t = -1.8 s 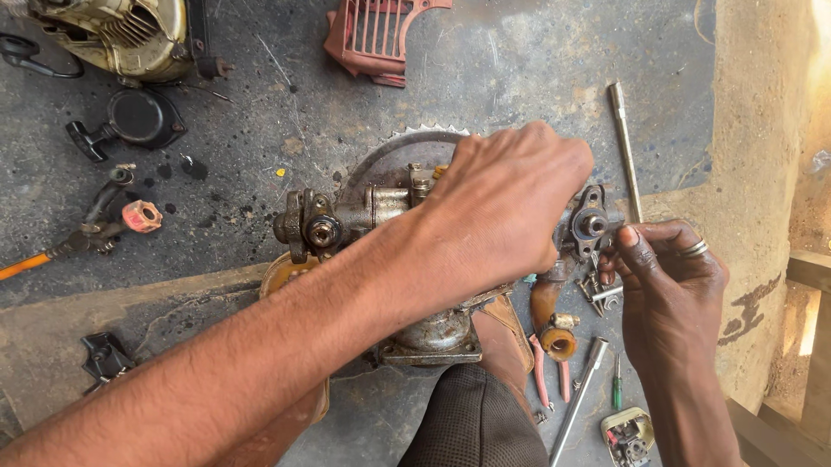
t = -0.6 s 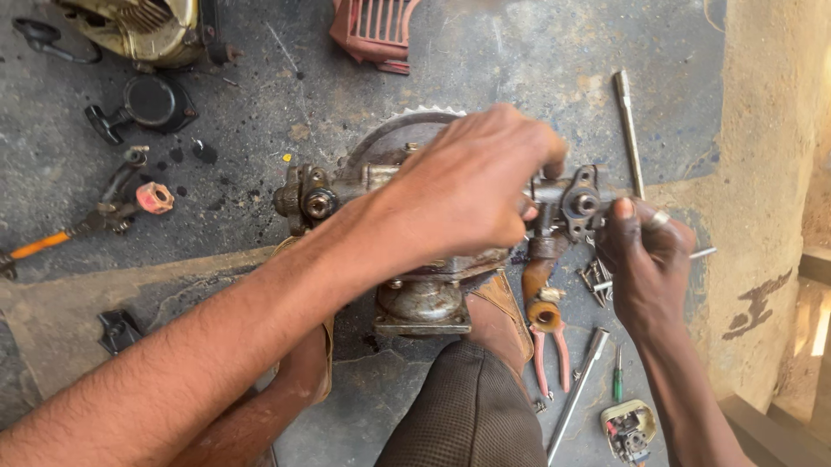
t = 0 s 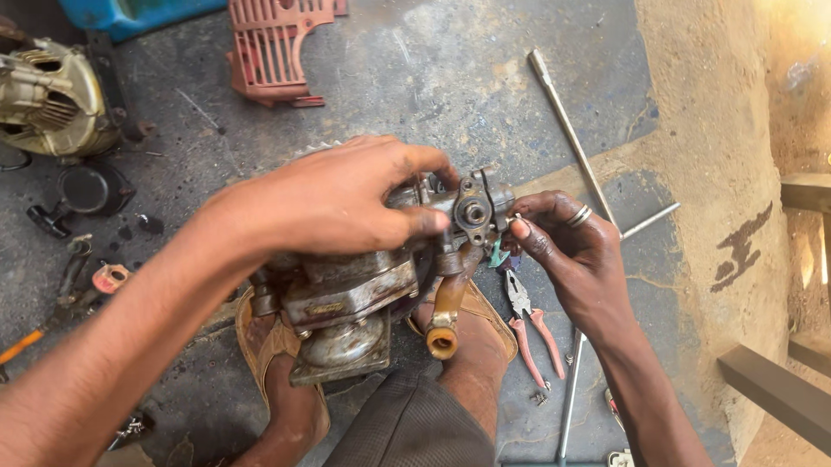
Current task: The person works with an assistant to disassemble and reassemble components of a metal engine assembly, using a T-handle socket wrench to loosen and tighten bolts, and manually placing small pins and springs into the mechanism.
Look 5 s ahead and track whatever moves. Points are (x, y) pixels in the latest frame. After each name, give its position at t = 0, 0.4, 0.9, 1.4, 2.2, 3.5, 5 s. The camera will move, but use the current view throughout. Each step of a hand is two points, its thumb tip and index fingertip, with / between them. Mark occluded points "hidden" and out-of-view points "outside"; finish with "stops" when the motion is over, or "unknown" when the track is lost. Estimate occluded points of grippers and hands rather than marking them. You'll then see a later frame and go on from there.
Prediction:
left hand: (441, 226)/(449, 188) (390, 235)/(444, 188) (414, 183)/(413, 166) (409, 180)/(398, 156) (411, 187)/(409, 176) (407, 181)/(401, 168) (407, 181)/(402, 166)
right hand: (517, 229)/(513, 217) (519, 233)/(514, 218) (463, 315)/(450, 280) (455, 318)/(444, 284) (535, 232)/(538, 212) (537, 202)/(537, 246) (517, 202)/(523, 208)

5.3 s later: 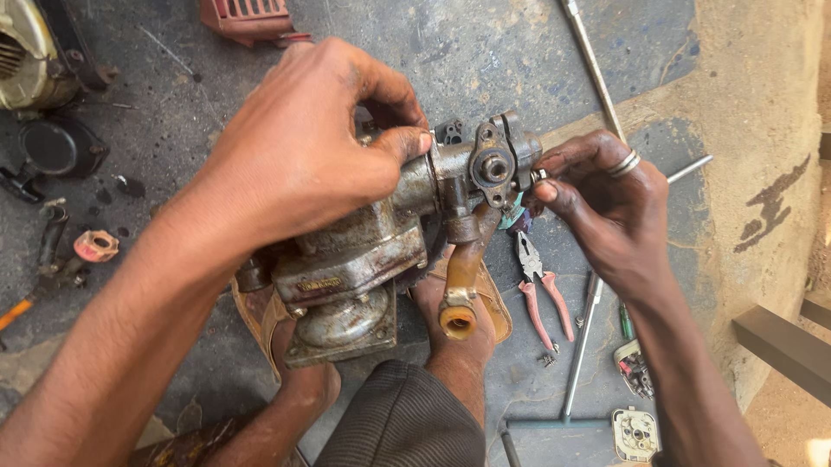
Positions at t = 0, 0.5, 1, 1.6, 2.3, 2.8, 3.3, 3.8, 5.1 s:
metal engine pump assembly: (340, 236) (347, 230) (347, 230) (349, 229) (346, 227) (352, 222) (350, 222) (358, 219) (351, 230)
long steel bolt with washer: (538, 175) (549, 168) (543, 180) (541, 171) (536, 169) (546, 161) (548, 166) (560, 164) (548, 172)
left hand: (417, 139)/(412, 118) (411, 143)/(408, 119) (404, 142)/(401, 119) (404, 139)/(405, 114) (417, 131)/(417, 103) (427, 130)/(418, 105) (429, 205)/(428, 145) (438, 196)/(445, 117) (455, 166)/(398, 121)
right hand: (540, 185)/(544, 174) (547, 173)/(541, 171) (537, 155)/(528, 180) (537, 171)/(531, 178) (540, 147)/(541, 201) (550, 147)/(545, 188) (547, 182)/(558, 165) (564, 145)/(561, 195) (549, 161)/(550, 189)

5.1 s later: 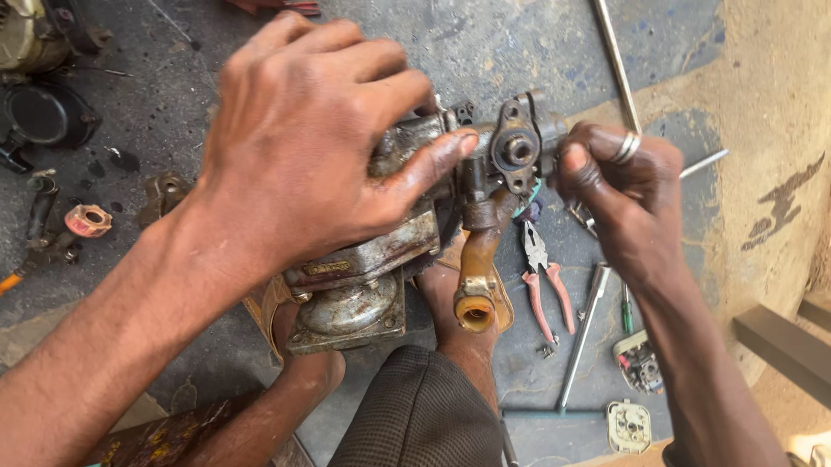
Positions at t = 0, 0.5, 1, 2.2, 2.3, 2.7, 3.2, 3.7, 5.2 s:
metal engine pump assembly: (357, 214) (359, 214) (362, 203) (350, 208) (349, 212) (351, 212) (344, 206) (347, 194) (345, 186)
long steel bolt with washer: (558, 161) (558, 162) (564, 161) (551, 162) (550, 167) (553, 166) (547, 159) (552, 150) (540, 154)
left hand: (464, 151)/(408, 104) (470, 150)/(407, 107) (439, 183)/(421, 113) (428, 187)/(421, 102) (431, 189)/(424, 96) (429, 180)/(426, 92) (425, 178)/(423, 86) (426, 173)/(420, 83) (429, 180)/(421, 91)
right hand: (559, 151)/(559, 180) (561, 147)/(559, 168) (559, 165)/(567, 157) (550, 154)/(553, 176) (553, 152)/(554, 185) (559, 142)/(558, 181) (553, 143)/(551, 165) (557, 126)/(554, 156) (552, 151)/(550, 159)

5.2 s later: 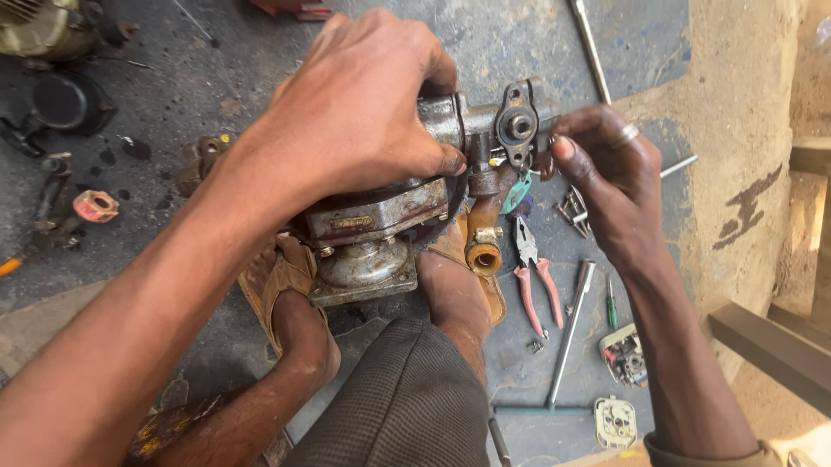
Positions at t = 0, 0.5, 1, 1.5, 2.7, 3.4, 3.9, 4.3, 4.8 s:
metal engine pump assembly: (370, 171) (351, 173) (346, 168) (368, 175) (371, 177) (375, 178) stops
long steel bolt with washer: (551, 140) (569, 134) stops
long steel bolt with washer: hidden hidden hidden (567, 89) (566, 86) (564, 87) (533, 96) (521, 97) (515, 104)
left hand: (448, 166)/(442, 87) (423, 163)/(413, 80) (419, 159)/(436, 79) (438, 182)/(501, 73) (459, 176)/(526, 72) (450, 173)/(523, 79) (455, 179)/(518, 80) (457, 176)/(466, 102) (461, 154)/(453, 97)
right hand: (558, 141)/(554, 151) (588, 157)/(589, 168) (565, 202)/(562, 183) (621, 90)/(623, 73) (604, 75)/(606, 66) (617, 80)/(612, 81) (575, 85)/(555, 90) (580, 89)/(576, 76) (567, 90)/(565, 86)

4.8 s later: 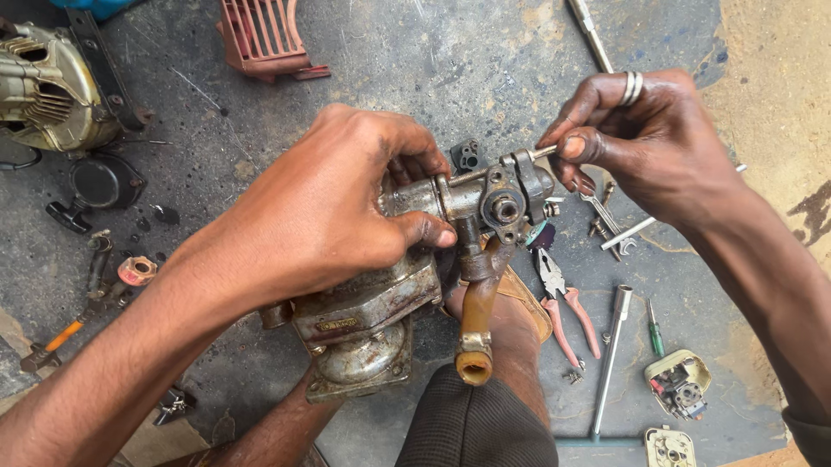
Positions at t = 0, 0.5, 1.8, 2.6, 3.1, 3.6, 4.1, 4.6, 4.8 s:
metal engine pump assembly: (360, 270) (360, 271) (372, 272) (370, 269) (376, 263) (352, 267) (349, 244) (365, 251) (365, 251)
long steel bolt with washer: (504, 165) (501, 171) (512, 171) (511, 171) (515, 176) (516, 269) (501, 237) (498, 218) (498, 218)
silver T-handle socket wrench: (613, 80) (613, 80) (613, 80) (613, 80) (613, 80) (613, 80) (613, 80) (615, 99) (673, 116)
left hand: (439, 236)/(431, 176) (445, 246)/(443, 176) (434, 183)/(425, 185) (419, 182)/(413, 185) (428, 191)/(421, 182) (444, 245)/(453, 219) (437, 241)/(440, 202) (242, 288)/(184, 203) (551, 345)/(531, 280)
right hand: (556, 150)/(555, 144) (552, 166)/(556, 145) (557, 169)/(571, 169) (553, 175)/(561, 176) (556, 155)/(589, 175) (542, 272)/(542, 262) (529, 211)/(535, 244) (653, 206)/(639, 182) (712, 202)/(713, 176)

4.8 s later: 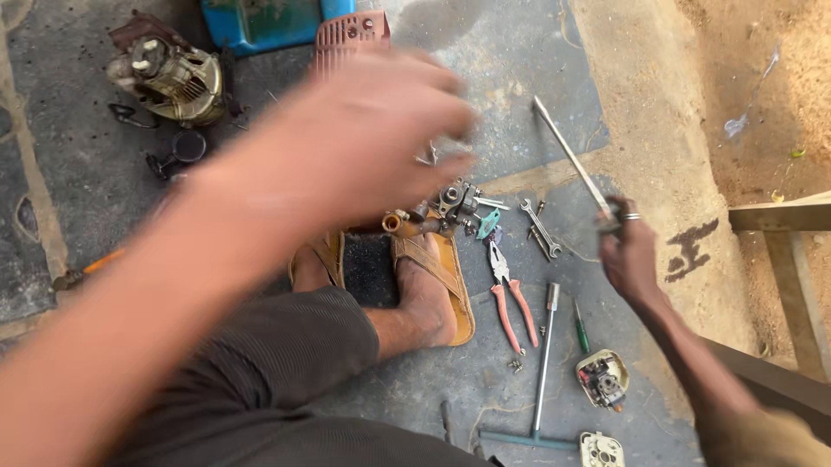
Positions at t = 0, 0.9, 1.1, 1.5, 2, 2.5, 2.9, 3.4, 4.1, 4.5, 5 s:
silver T-handle socket wrench: (575, 161) (585, 252) (587, 247) (583, 250) (581, 251) (581, 249) (580, 252) (579, 250) (574, 252) (575, 254) (578, 260)
left hand: (458, 171)/(451, 143) (621, 288)/(635, 280) (617, 286)/(633, 275) (610, 283)/(629, 270) (627, 287)/(623, 278) (624, 283)/(620, 274) (616, 279)/(610, 269) (609, 268)/(602, 258) (594, 272)/(588, 259) (594, 271)/(587, 257) (598, 279)/(593, 274)
right hand: (608, 220)/(607, 203) (702, 294)/(692, 297) (700, 294)/(690, 297) (701, 296)/(699, 287) (699, 317)/(687, 318) (704, 320)/(698, 308) (669, 332)/(691, 294) (679, 322)/(689, 313) (706, 317)/(721, 304) (668, 317)/(694, 294) (693, 310)/(668, 320)

